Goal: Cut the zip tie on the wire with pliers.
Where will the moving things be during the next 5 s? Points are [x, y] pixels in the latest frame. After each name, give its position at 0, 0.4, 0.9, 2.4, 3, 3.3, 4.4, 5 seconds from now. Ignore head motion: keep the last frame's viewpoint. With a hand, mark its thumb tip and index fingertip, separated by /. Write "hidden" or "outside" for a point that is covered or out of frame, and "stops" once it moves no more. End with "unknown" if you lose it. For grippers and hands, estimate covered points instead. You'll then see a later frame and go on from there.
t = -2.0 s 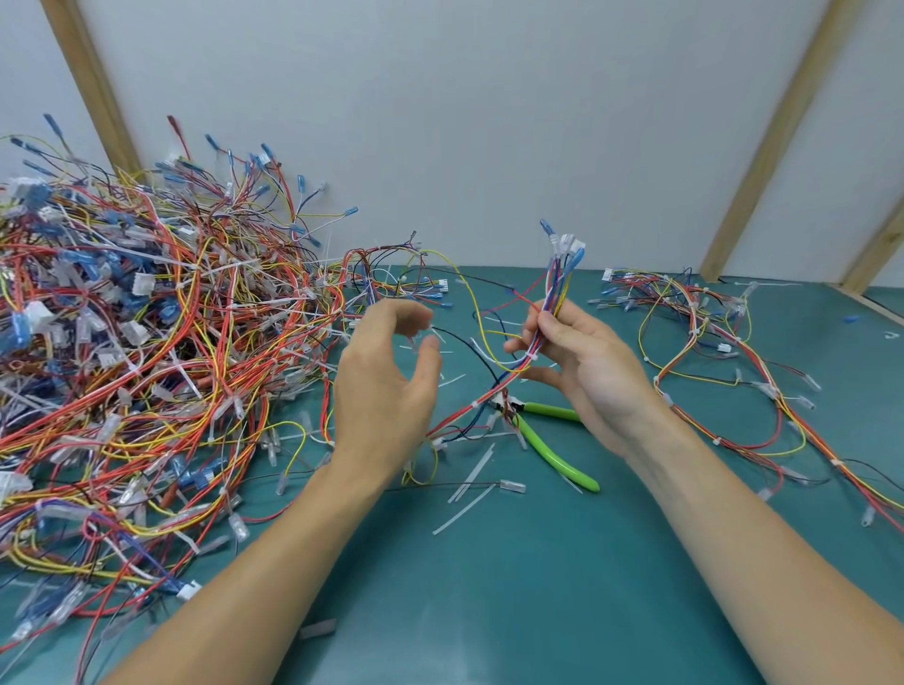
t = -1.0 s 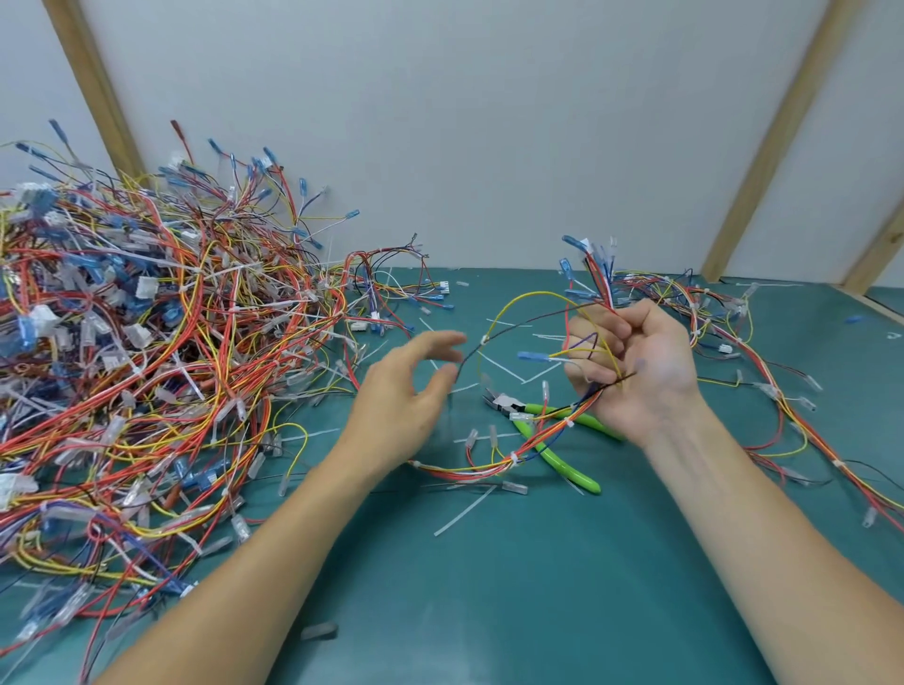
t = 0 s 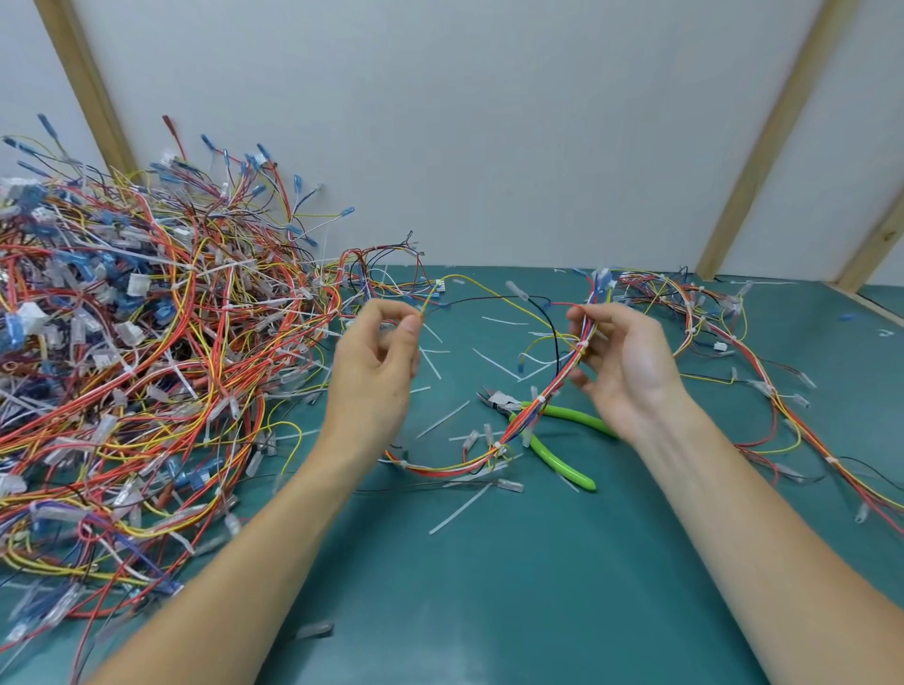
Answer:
multicolored wire harness: [541, 400] [510, 395] [527, 404] [474, 359] [480, 358] [492, 361] [516, 344] [557, 352]
left hand: [411, 321]/[417, 329] [401, 345]/[391, 307] [505, 399]/[508, 413] [475, 362]/[474, 371] [481, 366]/[486, 371] [465, 353]/[476, 385] [480, 379]/[507, 350] [438, 392]/[433, 371]
right hand: [579, 312]/[566, 318] [556, 317]/[542, 315] [577, 324]/[579, 331] [508, 342]/[497, 342] [490, 348]/[471, 367] [509, 333]/[507, 343] [501, 339]/[502, 349] [578, 312]/[560, 305]

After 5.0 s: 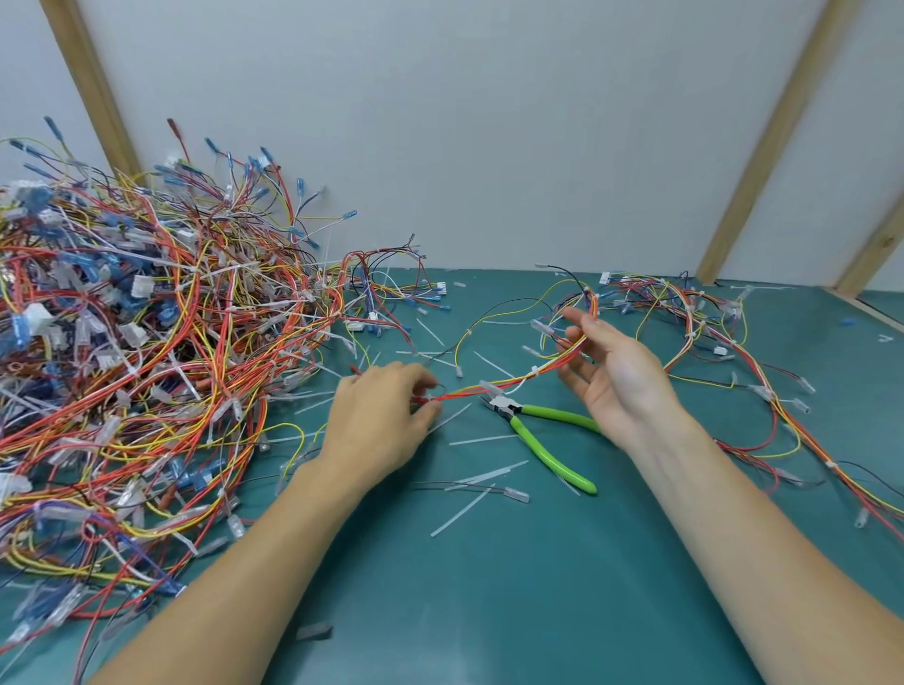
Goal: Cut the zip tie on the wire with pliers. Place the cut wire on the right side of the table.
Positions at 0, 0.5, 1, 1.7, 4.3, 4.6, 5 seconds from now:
multicolored wire harness: [558, 356] [567, 353] [549, 344] [524, 375] [735, 316] stops
green-handled cutting pliers: [537, 429] [537, 429] [537, 429] [537, 429] [537, 429] [540, 428] [476, 417]
left hand: [439, 394]/[435, 374] [462, 372]/[453, 334] [417, 337]/[464, 313] [434, 325]/[448, 328] [632, 401]/[645, 385] [454, 361]/[470, 372] [336, 264]/[341, 265]
right hand: [580, 316]/[561, 309] [558, 326]/[563, 347] [574, 333]/[566, 347] [516, 339]/[498, 326] [580, 302]/[573, 315] [563, 439]/[580, 422] [487, 374]/[517, 407]

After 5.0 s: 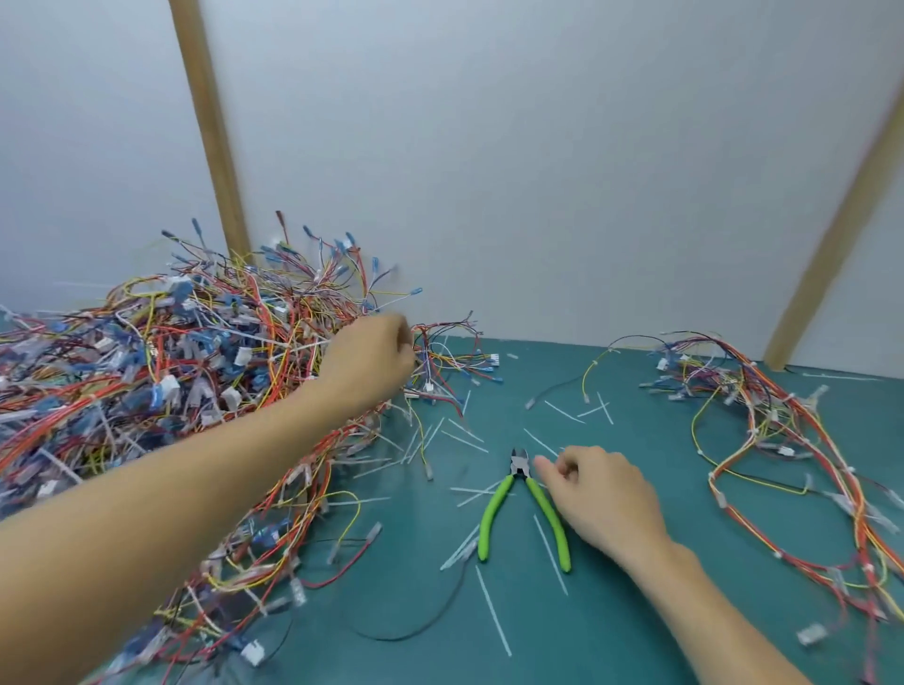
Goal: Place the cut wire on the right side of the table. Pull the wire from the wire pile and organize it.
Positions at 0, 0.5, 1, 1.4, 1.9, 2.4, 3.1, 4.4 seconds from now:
multicolored wire harness: [421, 360] [430, 359] [438, 304] [448, 370] [452, 390] [550, 405] [537, 408] [517, 413]
left hand: [402, 344]/[407, 344] [430, 341]/[409, 354] [426, 247]/[425, 270] [471, 326]/[454, 339] [482, 334]/[464, 361] [588, 451]/[547, 462] [523, 346]/[530, 368] [516, 323]/[482, 373]
right hand: [536, 456]/[565, 493] [560, 433]/[569, 466] [565, 430]/[578, 469] [566, 428]/[575, 467] [572, 424]/[564, 460] [595, 418]/[583, 442] [626, 408]/[608, 423] [582, 443]/[556, 441]

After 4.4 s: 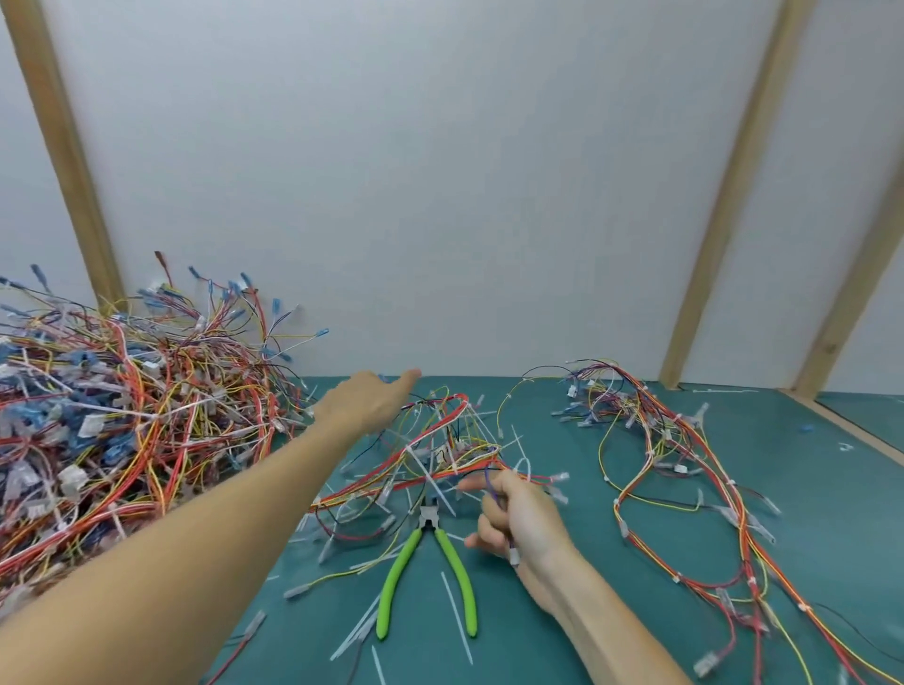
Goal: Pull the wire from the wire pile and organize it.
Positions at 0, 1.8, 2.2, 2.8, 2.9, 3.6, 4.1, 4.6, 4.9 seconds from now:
multicolored wire harness: [424, 459] [432, 485] [436, 472] [342, 408] [330, 417] [327, 434] [316, 441] [304, 448] [329, 444]
right hand: [490, 485]/[463, 487] [499, 446]/[504, 452] [519, 434]/[508, 432] [312, 419]/[300, 439] [295, 436]/[291, 445] [287, 461]/[289, 474] [309, 460]/[274, 485] [304, 457]/[275, 481] [323, 477]/[303, 486]

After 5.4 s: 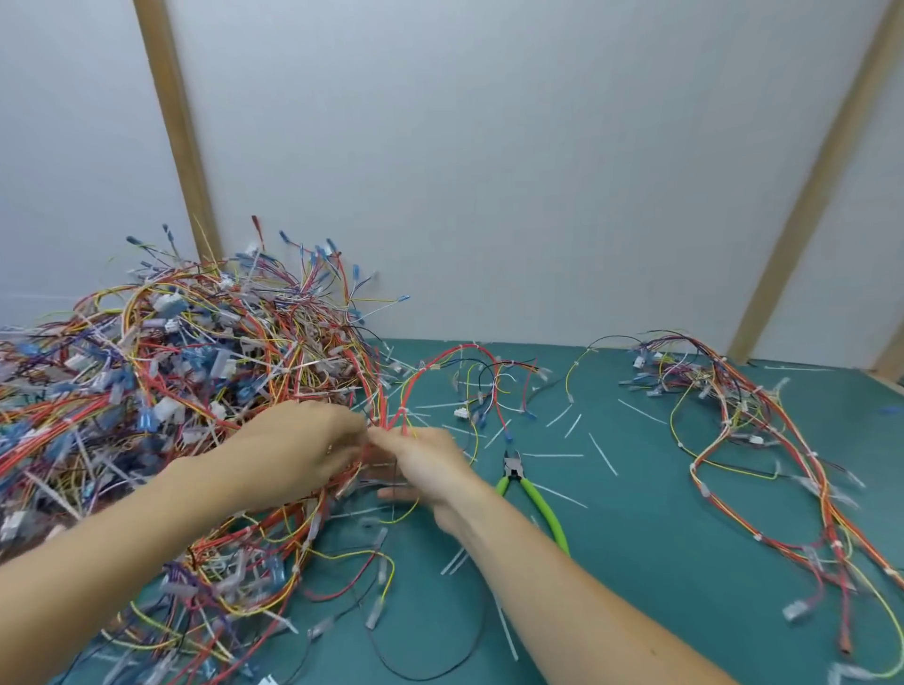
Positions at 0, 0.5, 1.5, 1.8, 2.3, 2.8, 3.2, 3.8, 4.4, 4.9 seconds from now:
multicolored wire harness: [412, 388] [420, 379] [438, 390] [433, 401] [436, 391] [425, 394] [412, 408] [434, 407] [532, 380] [528, 435]
left hand: [362, 443]/[359, 445] [387, 456]/[388, 431] [412, 454]/[421, 427] [410, 452]/[406, 440] [411, 458]/[407, 452] [417, 461]/[374, 470] [373, 386]/[363, 409] [421, 358]/[457, 410] [553, 381]/[583, 383] [441, 474]/[489, 446]
right hand: [366, 429]/[362, 437] [406, 403]/[383, 411] [443, 423]/[441, 417] [430, 431]/[427, 427] [418, 417]/[415, 429] [422, 421]/[416, 428] [398, 443]/[395, 452] [432, 434]/[460, 466] [587, 308]/[521, 343] [538, 377]/[529, 370]

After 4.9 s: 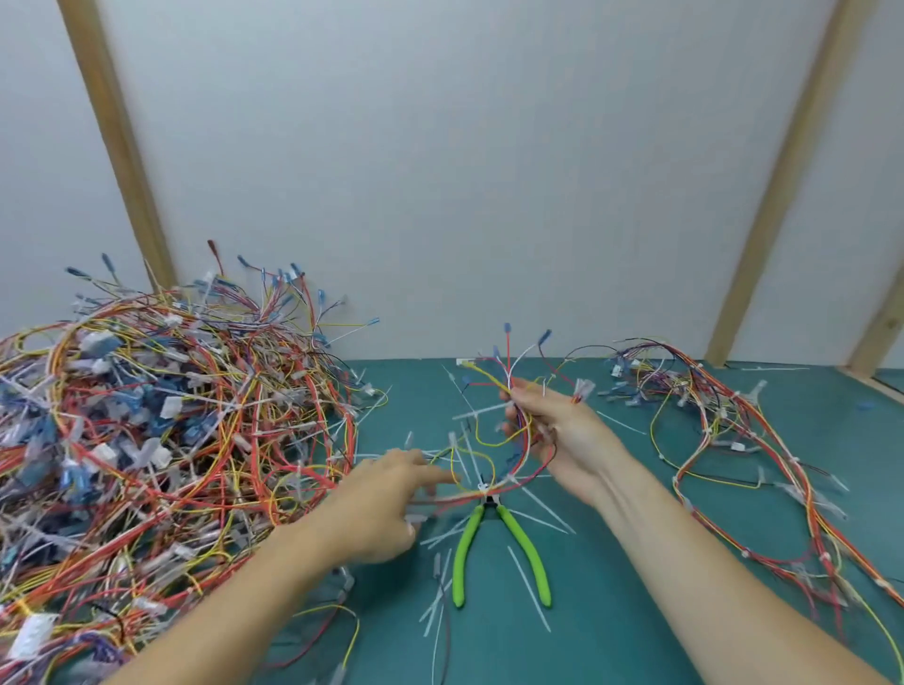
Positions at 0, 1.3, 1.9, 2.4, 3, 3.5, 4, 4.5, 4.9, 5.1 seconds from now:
multicolored wire harness: [501, 459] [482, 487] [487, 476] [484, 475] [485, 469] [495, 470] [505, 477] [508, 471] [463, 439] [474, 447]
left hand: [410, 507]/[461, 473] [435, 455]/[445, 464] [460, 464]/[471, 461] [465, 470]/[475, 474] [459, 466]/[465, 468] [447, 451]/[438, 469] [432, 440]/[424, 454] [494, 498]/[491, 492] [450, 462]/[454, 465] [464, 469]/[468, 468]
right hand: [509, 396]/[499, 390] [496, 477]/[487, 468] [492, 469]/[489, 460] [486, 470]/[486, 475] [482, 468]/[480, 480] [491, 456]/[489, 468] [513, 453]/[493, 440] [543, 423]/[522, 426] [568, 409]/[544, 454] [474, 455]/[462, 481]

